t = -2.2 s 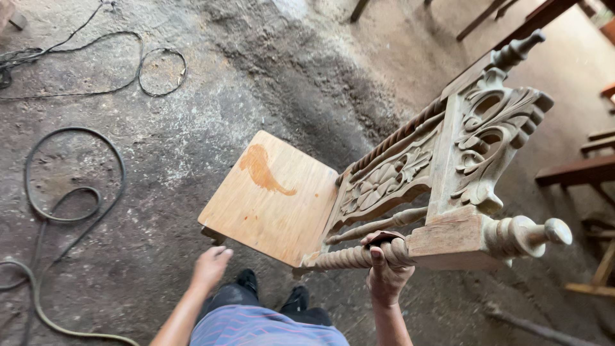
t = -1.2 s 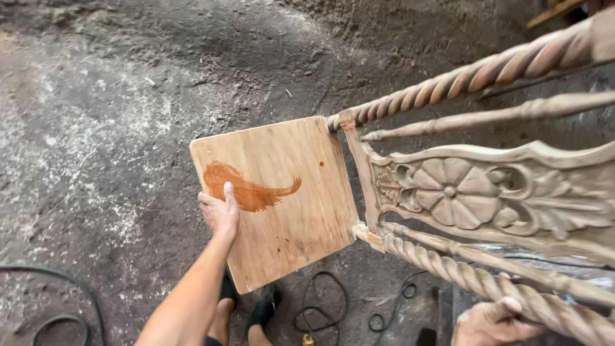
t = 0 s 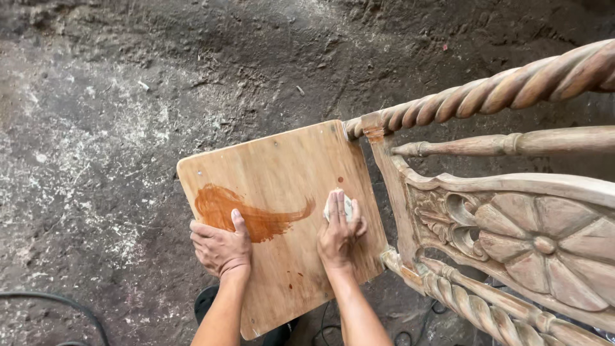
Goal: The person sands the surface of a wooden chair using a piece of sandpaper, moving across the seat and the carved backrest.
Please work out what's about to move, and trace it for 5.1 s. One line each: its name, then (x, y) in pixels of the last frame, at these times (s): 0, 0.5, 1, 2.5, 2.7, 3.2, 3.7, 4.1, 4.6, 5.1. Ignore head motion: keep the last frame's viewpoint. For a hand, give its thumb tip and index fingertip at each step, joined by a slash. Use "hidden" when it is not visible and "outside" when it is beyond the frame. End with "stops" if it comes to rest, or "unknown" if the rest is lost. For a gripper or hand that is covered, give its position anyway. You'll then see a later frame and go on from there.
carved wooden chair: (394, 202) (395, 208) (400, 211) (400, 209) (398, 211) (394, 203) (386, 217) (389, 214) (395, 201) (393, 193)
piece of sandpaper: (338, 208) (366, 162) (361, 181) (369, 157) (361, 151) (282, 191) (266, 269) (288, 288) (231, 261) (215, 219)
left hand: (237, 209)/(190, 219) (235, 214)/(190, 224) (236, 211)/(190, 221) (236, 213)/(191, 223) (235, 214)/(190, 224) (235, 212)/(188, 221) (237, 231)/(185, 222) (258, 291)/(263, 268) (239, 266)/(238, 243) (230, 231)/(222, 206)
right hand: (325, 201)/(331, 181) (345, 161)/(354, 148) (343, 171)/(351, 156) (363, 151)/(376, 148) (357, 145)/(367, 147) (283, 184)/(280, 187) (265, 275)/(265, 268) (287, 289)/(297, 272) (306, 241)/(325, 216) (305, 238)/(325, 212)

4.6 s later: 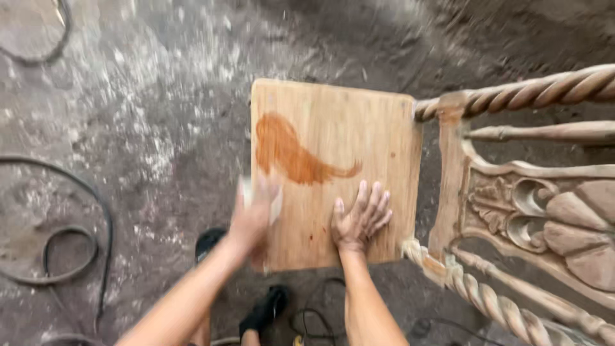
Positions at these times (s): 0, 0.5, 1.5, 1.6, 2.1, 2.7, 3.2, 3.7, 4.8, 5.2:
piece of sandpaper: (261, 198) (263, 150) (255, 105) (252, 170) (249, 173) (243, 83) (242, 163) (236, 206) (249, 120) (265, 84)
left hand: (266, 206)/(274, 183) (271, 168)/(274, 141) (269, 130)/(267, 105) (265, 182)/(261, 154) (266, 171)/(256, 149) (260, 89)/(252, 73) (249, 155)/(250, 141) (257, 219)/(251, 201) (267, 118)/(263, 95) (283, 98)/(288, 87)

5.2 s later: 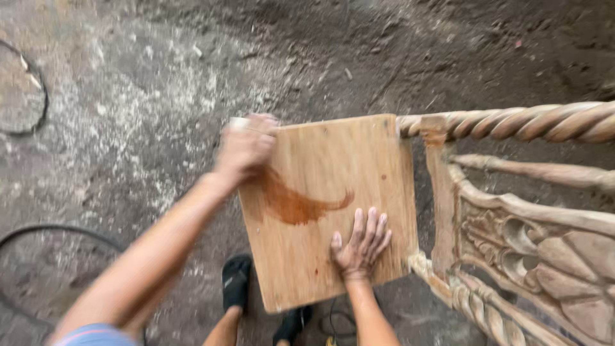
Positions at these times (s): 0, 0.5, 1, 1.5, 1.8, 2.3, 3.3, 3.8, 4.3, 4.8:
carved wooden chair: (442, 197) (441, 199) (442, 205) (442, 202) (440, 199) (447, 203) (437, 228) (445, 217) (441, 209) (443, 199)
piece of sandpaper: (243, 127) (267, 129) (275, 123) (305, 116) (360, 111) (389, 108) (279, 330) (367, 280) (380, 254) (387, 215)
left hand: (264, 139)/(267, 123) (267, 150)/(284, 129) (292, 148)/(303, 138) (316, 129)/(325, 121) (367, 128)/(373, 118) (397, 121)/(398, 116) (292, 312)/(295, 305) (299, 210)/(265, 189) (299, 214)/(261, 194) (303, 225)/(262, 197)
right hand: (336, 235)/(361, 212) (337, 234)/(360, 213) (337, 232)/(363, 209) (337, 234)/(362, 211) (337, 232)/(362, 209) (339, 230)/(364, 207) outside/(301, 320) (361, 286)/(361, 265) (372, 253)/(378, 235) (371, 203)/(383, 189)

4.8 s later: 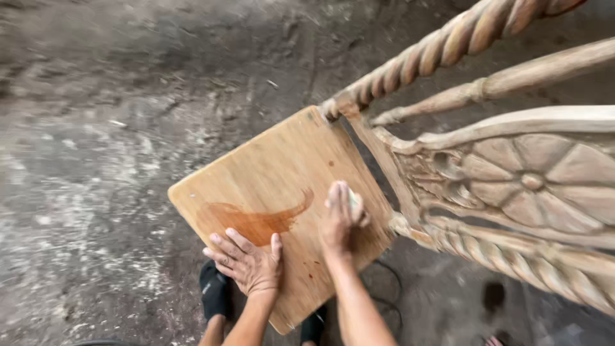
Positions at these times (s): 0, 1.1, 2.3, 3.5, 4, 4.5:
piece of sandpaper: (348, 199) (339, 132) (306, 140) (345, 170) (370, 187) (371, 198)
left hand: (281, 242)/(231, 235) (242, 153)/(219, 135) (240, 153)/(218, 134) (243, 153)/(222, 136) (241, 148)/(223, 134) (245, 146)/(225, 131)
right hand: (329, 195)/(333, 178) (340, 122)/(340, 130) (303, 147)/(299, 146) (338, 173)/(349, 153) (367, 178)/(376, 170) (360, 199)/(366, 187)

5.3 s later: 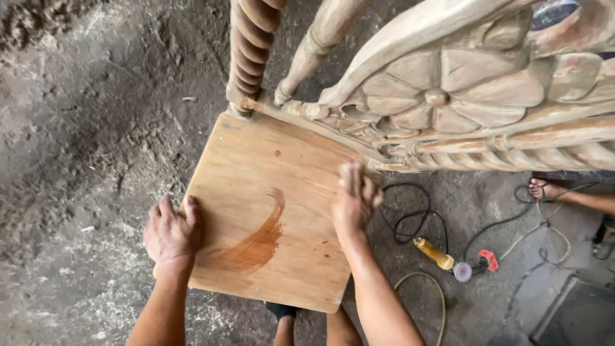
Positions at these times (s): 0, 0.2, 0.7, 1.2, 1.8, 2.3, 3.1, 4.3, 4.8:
piece of sandpaper: (351, 173) (360, 165) (361, 162) (362, 170) (361, 167) (363, 161) (363, 160) (398, 197) (363, 270)
left hand: (190, 195)/(165, 192) (192, 196)/(167, 194) (187, 197)/(165, 195) (189, 195)/(165, 193) (188, 194)/(164, 190) (186, 197)/(164, 194) (188, 199)/(166, 196) (184, 199)/(163, 197) (302, 323)/(280, 312)
right hand: (350, 186)/(347, 162) (355, 167)/(362, 152) (353, 168)/(363, 150) (359, 182)/(362, 166) (355, 174)/(360, 156) (358, 173)/(362, 158) (357, 161)/(359, 150) (402, 209)/(397, 194) (368, 285)/(363, 271)

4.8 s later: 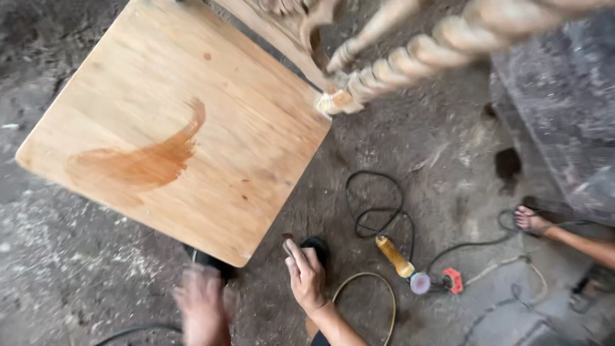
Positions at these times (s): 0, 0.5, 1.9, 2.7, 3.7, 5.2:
carved wooden chair: (269, 48) (269, 48) (264, 84) (262, 88) (250, 91) (247, 84)
piece of sandpaper: (289, 242) (288, 299) (363, 114) (356, 129) (325, 109) (317, 91)
left hand: (206, 286)/(185, 266) (255, 308)/(241, 292) (187, 153)/(143, 134) (189, 156)/(148, 138) (187, 157)/(145, 139) (185, 158)/(143, 140)
right hand: (290, 260)/(289, 243) (318, 272)/(318, 259) (357, 109)/(373, 117) (365, 121)/(374, 136) (323, 105)/(332, 99) (313, 82)/(331, 87)

